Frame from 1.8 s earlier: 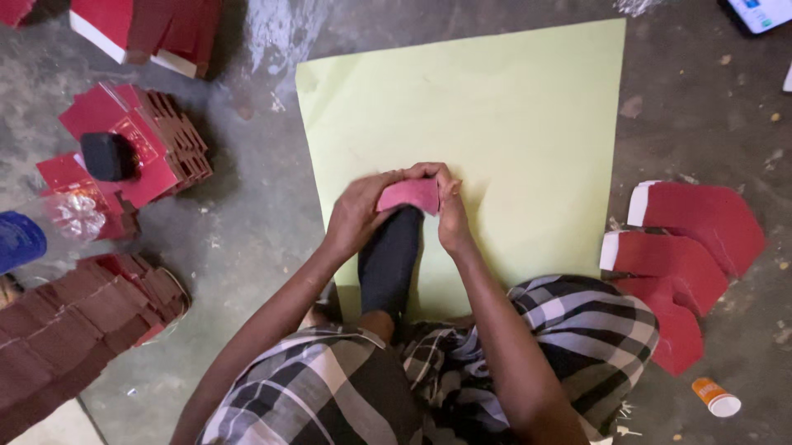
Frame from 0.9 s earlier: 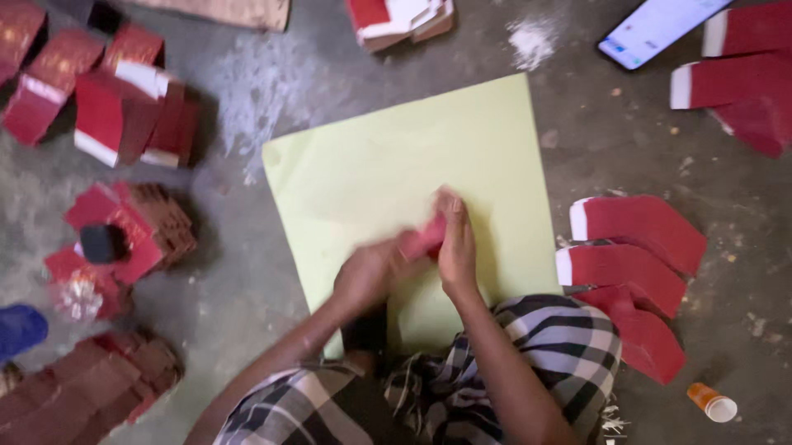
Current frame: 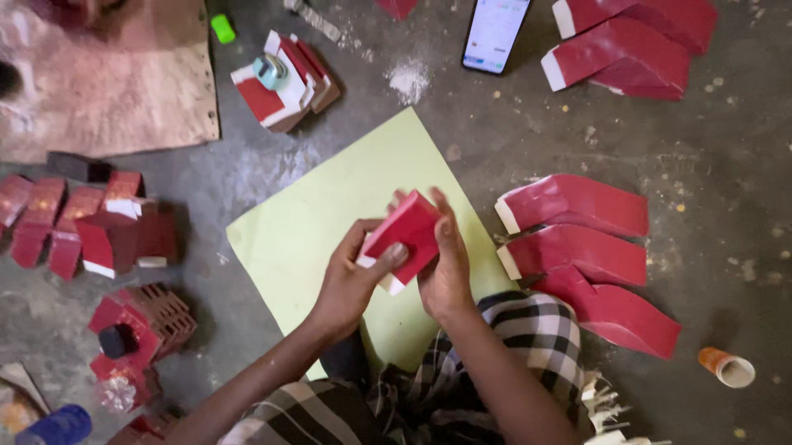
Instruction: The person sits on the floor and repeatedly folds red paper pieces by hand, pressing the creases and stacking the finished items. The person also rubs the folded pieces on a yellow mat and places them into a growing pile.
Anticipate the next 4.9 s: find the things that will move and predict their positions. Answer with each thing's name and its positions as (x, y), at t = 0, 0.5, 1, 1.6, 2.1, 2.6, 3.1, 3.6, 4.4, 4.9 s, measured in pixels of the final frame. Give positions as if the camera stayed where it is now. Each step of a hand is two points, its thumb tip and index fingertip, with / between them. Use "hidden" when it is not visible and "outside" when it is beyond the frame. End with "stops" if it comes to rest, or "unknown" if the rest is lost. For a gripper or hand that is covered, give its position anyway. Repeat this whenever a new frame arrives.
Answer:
bundle of red paper pieces with white tabs: (403, 237) (413, 232) (400, 238) (472, 198) (627, 152) (608, 145) (599, 140) (602, 136) (600, 140) (408, 193)
left hand: (398, 250)/(394, 231) (391, 251)/(401, 243) (385, 243)/(398, 235) (431, 211)/(439, 204) (564, 169)/(562, 173) (548, 180)/(550, 152) (534, 179)/(557, 158) (531, 175)/(552, 157) (534, 178)/(551, 156) (511, 220)/(512, 193)
right hand: (449, 223)/(432, 187) (413, 245)/(473, 179) (400, 236)/(424, 199) (475, 216)/(484, 199) (579, 181)/(582, 180) (570, 177)/(577, 176) (561, 174)/(565, 175) (572, 175)/(584, 186) (581, 190)/(595, 207) (617, 276)/(615, 279)

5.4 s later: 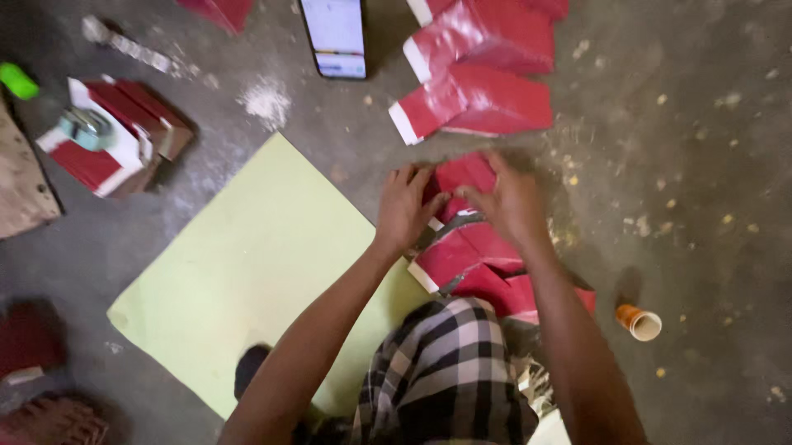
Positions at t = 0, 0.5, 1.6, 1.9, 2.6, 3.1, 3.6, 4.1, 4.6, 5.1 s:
bundle of red paper pieces with white tabs: (462, 183) outside (190, 413) (181, 431) outside (175, 423) (208, 409) (222, 404) (204, 376) (126, 426)
left hand: (448, 197)/(438, 162) outside/(246, 394) (276, 360)/(241, 336) (264, 371)/(271, 350) (253, 394)/(265, 360) (246, 376)/(239, 347) (248, 349)/(256, 336) (262, 340)/(262, 331) (272, 340)/(258, 330) (242, 338)/(227, 325)
right hand: (459, 189)/(486, 147) (286, 424)/(284, 388) (253, 358)/(254, 303) (236, 365)/(263, 289) (257, 355)/(226, 332) (276, 355)/(274, 292) (251, 398)/(236, 353) (273, 312)/(271, 305) (276, 293)/(278, 293) (212, 429)/(225, 363)

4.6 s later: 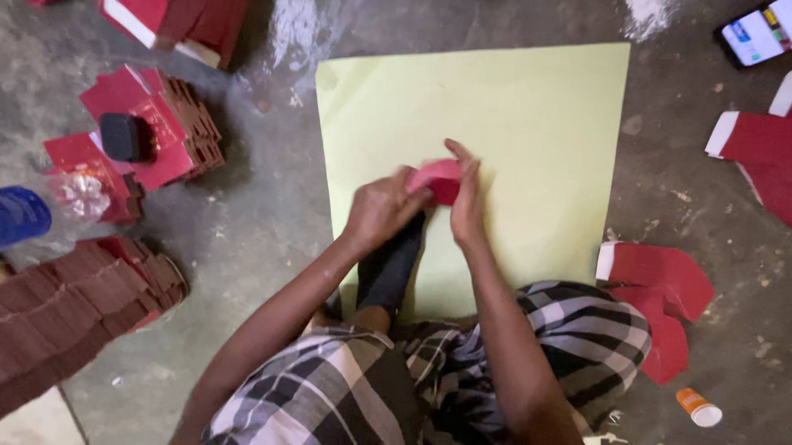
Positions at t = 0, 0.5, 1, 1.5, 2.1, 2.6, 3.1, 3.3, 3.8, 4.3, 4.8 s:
bundle of red paper pieces with white tabs: (434, 180) (421, 162) (424, 197) (422, 205) (421, 202) (442, 192) (375, 154) (356, 169) (311, 112) (299, 85) (259, 52)
left hand: (433, 200)/(420, 181) (411, 174)/(401, 150) (399, 179)/(407, 182) (403, 186)/(407, 183) (421, 219)/(411, 184) (441, 220)/(426, 197) (373, 167)/(361, 151) (361, 176)/(357, 156) (321, 121)/(299, 109) (303, 102)/(283, 94) (254, 92)/(222, 74)
right hand: (489, 173)/(451, 169) (427, 233)/(440, 187) (455, 217)/(470, 164) (432, 213)/(454, 164) (480, 182)/(437, 176) (488, 147)/(447, 176) (403, 190)/(433, 146) (392, 180)/(395, 150) (348, 120)/(358, 98) (327, 88)/(340, 68) (282, 39)/(294, 26)

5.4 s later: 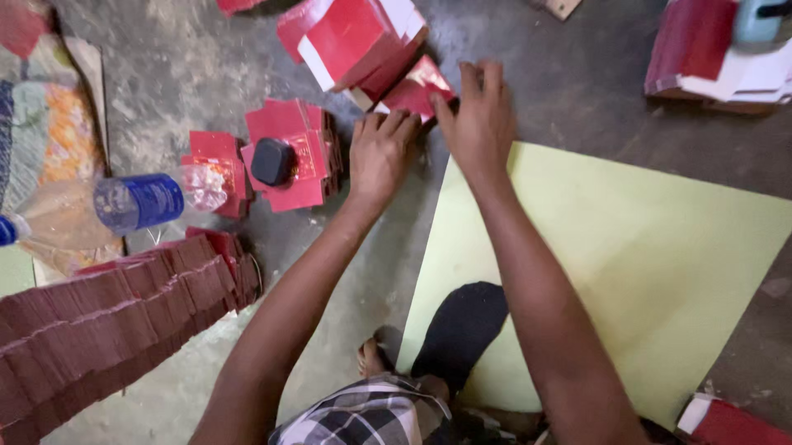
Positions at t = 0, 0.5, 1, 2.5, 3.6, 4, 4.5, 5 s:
bundle of red paper pieces with white tabs: (416, 91) (418, 90) (393, 99) stops
bundle of red paper pieces with white tabs: (736, 425) (736, 425) (736, 425) outside (489, 279) (495, 284) (494, 351) (505, 319)
left hand: (410, 138)/(413, 115) (415, 134)/(411, 115) (479, 231)/(488, 215) outside/(770, 437) (462, 301)/(473, 264) (470, 298)/(487, 260) (499, 343)/(512, 315) (491, 338)/(503, 314)
right hand: (433, 95)/(462, 66) (489, 347)/(491, 328) (524, 375)/(527, 355) outside (463, 324)/(499, 287) (476, 292)/(514, 265) (526, 345)/(600, 319) (551, 337)/(603, 311)

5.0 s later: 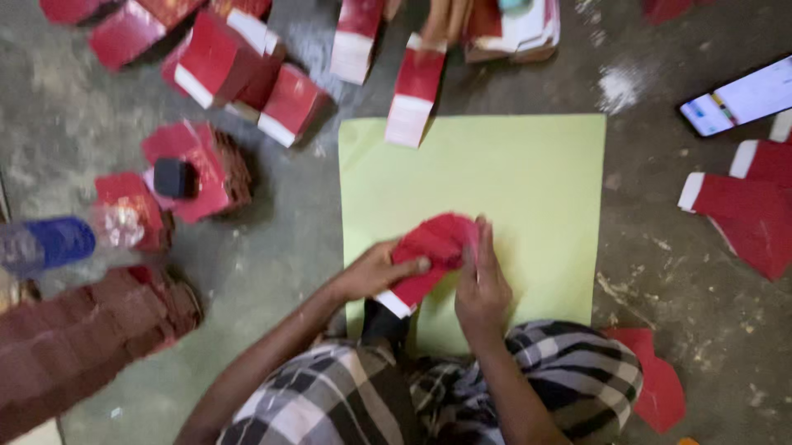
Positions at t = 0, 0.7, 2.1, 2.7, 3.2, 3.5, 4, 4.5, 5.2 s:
bundle of red paper pieces with white tabs: (429, 253) (414, 236) (417, 237) (417, 221) (422, 227) (422, 226) (424, 230) stops
left hand: (423, 270)/(432, 254) (403, 222)/(407, 217) (408, 234)/(410, 217) (415, 230)/(405, 197) (419, 236)/(415, 210) (417, 238)/(415, 208) (408, 216)/(416, 216) (406, 215)/(410, 214) (414, 243)/(412, 218)
right hand: (466, 253)/(492, 218) (472, 250)/(487, 210) (420, 264)/(465, 231) (420, 276)/(429, 248) (428, 262)/(431, 247) (430, 262)/(431, 233) (455, 242)/(476, 201) (473, 216)/(476, 185) (432, 265)/(468, 230)

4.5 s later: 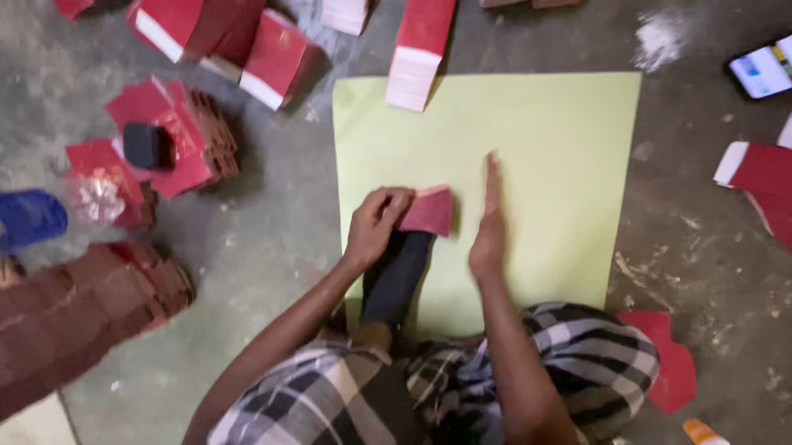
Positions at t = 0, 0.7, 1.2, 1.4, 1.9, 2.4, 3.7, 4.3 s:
bundle of red paper pieces with white tabs: (426, 211) (426, 207) (430, 195) (425, 194) (429, 198) (430, 193) (428, 217) (430, 179)
left hand: (407, 186)/(412, 184) (416, 216)/(414, 188) (426, 212)/(419, 169) (426, 206)/(417, 166) (429, 209)/(421, 174) (424, 200)/(418, 172) (419, 233)/(415, 194) (423, 193)/(410, 166)
right hand: (482, 188)/(487, 151) (435, 242)/(476, 204) (435, 250)/(443, 216) (437, 251)/(438, 219) (440, 238)/(442, 215) (432, 237)/(440, 216) (483, 204)/(436, 191) (429, 241)/(446, 208)

